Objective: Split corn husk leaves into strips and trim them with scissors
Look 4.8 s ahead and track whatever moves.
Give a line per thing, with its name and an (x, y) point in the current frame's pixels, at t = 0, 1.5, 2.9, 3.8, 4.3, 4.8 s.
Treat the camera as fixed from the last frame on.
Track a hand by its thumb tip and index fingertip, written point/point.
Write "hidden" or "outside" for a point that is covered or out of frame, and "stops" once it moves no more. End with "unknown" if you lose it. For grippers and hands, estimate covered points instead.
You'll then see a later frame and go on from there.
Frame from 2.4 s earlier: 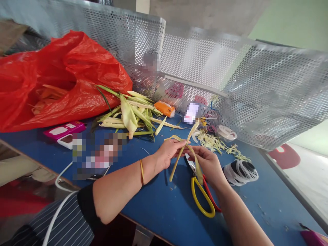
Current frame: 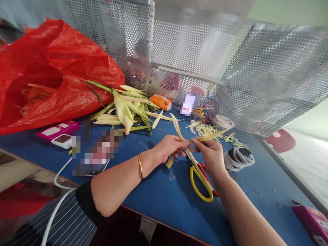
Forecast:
left hand: (191, 143)/(191, 146) (185, 136)/(188, 141) (188, 137)/(193, 139) (183, 137)/(184, 135) (194, 148)/(195, 149) (193, 145)/(192, 144)
right hand: (192, 139)/(192, 141) (186, 149)/(183, 152) (194, 139)/(195, 143) (188, 148)/(181, 146) (196, 138)/(196, 145) (193, 137)/(194, 145)

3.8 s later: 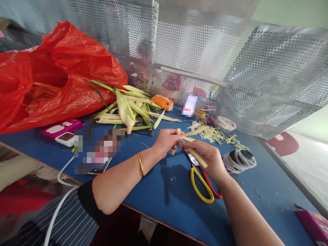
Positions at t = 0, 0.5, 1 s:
pale corn husk strips: (187, 142) (193, 145) (193, 142)
left hand: (185, 137)/(186, 136) (195, 149)/(196, 150) (194, 146)/(194, 145)
right hand: (189, 149)/(183, 146) (197, 139)/(197, 146) (195, 138)/(195, 146)

